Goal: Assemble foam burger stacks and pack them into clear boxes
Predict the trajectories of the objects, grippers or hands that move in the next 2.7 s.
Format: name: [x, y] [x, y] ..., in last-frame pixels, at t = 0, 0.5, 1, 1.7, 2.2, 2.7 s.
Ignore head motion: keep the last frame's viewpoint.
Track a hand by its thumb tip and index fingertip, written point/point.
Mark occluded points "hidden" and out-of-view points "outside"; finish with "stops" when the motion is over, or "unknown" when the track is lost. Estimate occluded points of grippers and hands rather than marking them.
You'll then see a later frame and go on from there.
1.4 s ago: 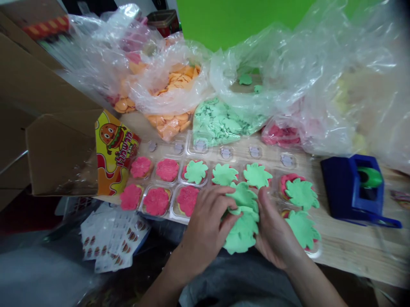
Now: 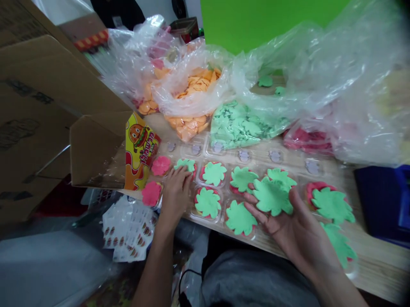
green foam lettuce piece: [273, 195] [244, 219] [175, 196] [169, 192] stops
left hand: [193, 179]/[195, 176] [237, 204]/[239, 201] [170, 189]/[168, 186] unknown
right hand: [289, 186]/[266, 178] [254, 207]/[240, 193] [283, 188]/[271, 176] [263, 80]/[263, 78] [268, 86]/[268, 84] [278, 53]/[276, 58]

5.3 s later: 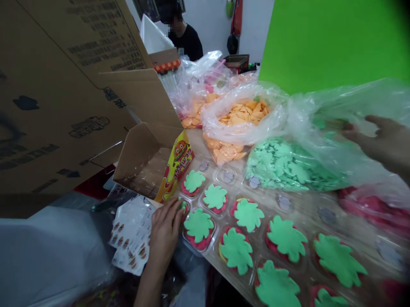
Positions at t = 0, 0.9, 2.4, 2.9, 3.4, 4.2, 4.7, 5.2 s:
green foam lettuce piece: [183, 206] [171, 207] stops
clear bag of orange foam slices: [240, 121] [240, 121] [240, 121] [245, 116] [249, 117] [247, 119] [250, 118] [254, 116]
left hand: [180, 211]/[181, 201] [229, 204]/[224, 190] [257, 132]/[251, 123] [245, 108]/[241, 104] [268, 162]/[266, 158] [252, 139]/[251, 133] [252, 140]/[249, 136] [247, 116]/[243, 119]
right hand: [337, 130]/[358, 125] [264, 233]/[256, 207] [354, 294]/[335, 256] unknown

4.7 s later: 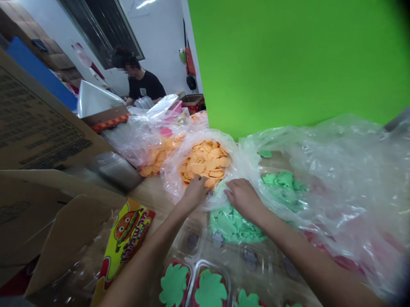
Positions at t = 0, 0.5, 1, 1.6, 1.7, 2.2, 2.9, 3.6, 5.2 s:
bunch of orange foam slices: hidden hidden [201, 172] [205, 168] [209, 172] [247, 224] [279, 277] [294, 299] [211, 164]
left hand: [211, 188]/[209, 182] [199, 168]/[197, 168] [196, 163]/[195, 166] [192, 162]/[197, 161] [195, 165]/[202, 163] [202, 206]/[212, 181] [219, 232]/[244, 215] [235, 248]/[245, 224] [209, 160]/[208, 159]
right hand: [226, 193]/[227, 188] [227, 195]/[227, 190] [210, 177]/[210, 168] [211, 160]/[208, 164] [217, 164]/[212, 168] [254, 204]/[236, 185] [290, 237]/[249, 207] outside/[293, 226] [208, 158]/[208, 161]

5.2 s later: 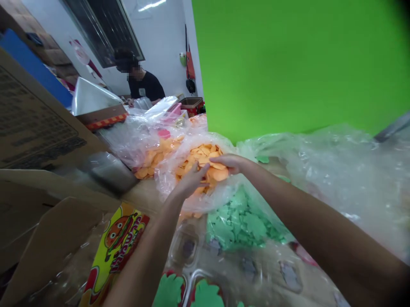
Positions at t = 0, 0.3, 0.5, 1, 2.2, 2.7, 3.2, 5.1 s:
clear bag of orange foam slices: [197, 173] [202, 174] [201, 172] [201, 170] [211, 166] [204, 165] stops
orange foam slice: hidden hidden hidden hidden hidden hidden [212, 149] [223, 213]
left hand: [209, 164]/[208, 162] [197, 176]/[195, 174] [201, 174]/[199, 166] [199, 137]/[196, 131] [225, 141]/[224, 140] [205, 139]/[206, 143] [216, 155]/[212, 143] [213, 224]/[221, 206]
right hand: [208, 161]/[207, 164] [225, 164]/[226, 162] [215, 168]/[214, 162] [223, 156]/[223, 151] [238, 152]/[240, 145] [215, 150]/[215, 146] [211, 150]/[211, 146] [214, 167]/[214, 166]

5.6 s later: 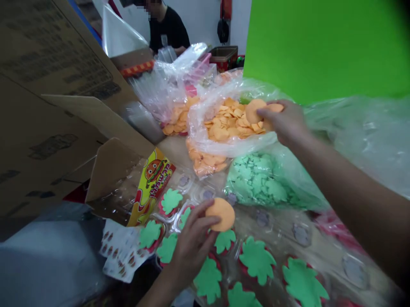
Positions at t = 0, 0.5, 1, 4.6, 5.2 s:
orange foam slice: [220, 214] [225, 244] [222, 227] stops
orange foam slice: [256, 111] [248, 221] [192, 221] [189, 216] [189, 216]
orange foam slice: [274, 111] [282, 241] [270, 245] hidden hidden
small bunch of orange foam slices: hidden hidden hidden [283, 97] [359, 272]
left hand: [212, 230]/[221, 225] [220, 246]/[226, 222] [186, 218]/[187, 213] [280, 97]/[285, 107] outside/[312, 226]
right hand: [257, 114]/[260, 111] [261, 225]/[259, 218] [277, 247]/[269, 231] [352, 177]/[318, 167] [388, 274]/[344, 219]

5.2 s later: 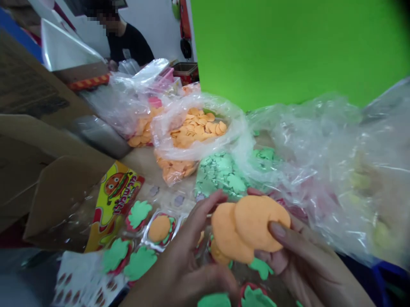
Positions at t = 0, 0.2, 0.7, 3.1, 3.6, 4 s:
small bunch of orange foam slices: [256, 224] [236, 234] outside hidden hidden hidden
orange foam slice: [227, 232] [194, 243] [174, 292] hidden hidden hidden
handful of orange foam slices: hidden hidden hidden [205, 119] [197, 113] [195, 111]
left hand: [240, 282]/[225, 200] [197, 245]/[193, 239] [172, 284]/[177, 279] [209, 113]/[207, 113] [194, 109]/[194, 110] [192, 115]/[191, 103]
right hand: [266, 220]/[253, 192] [236, 242]/[237, 215] outside/[207, 300] unknown

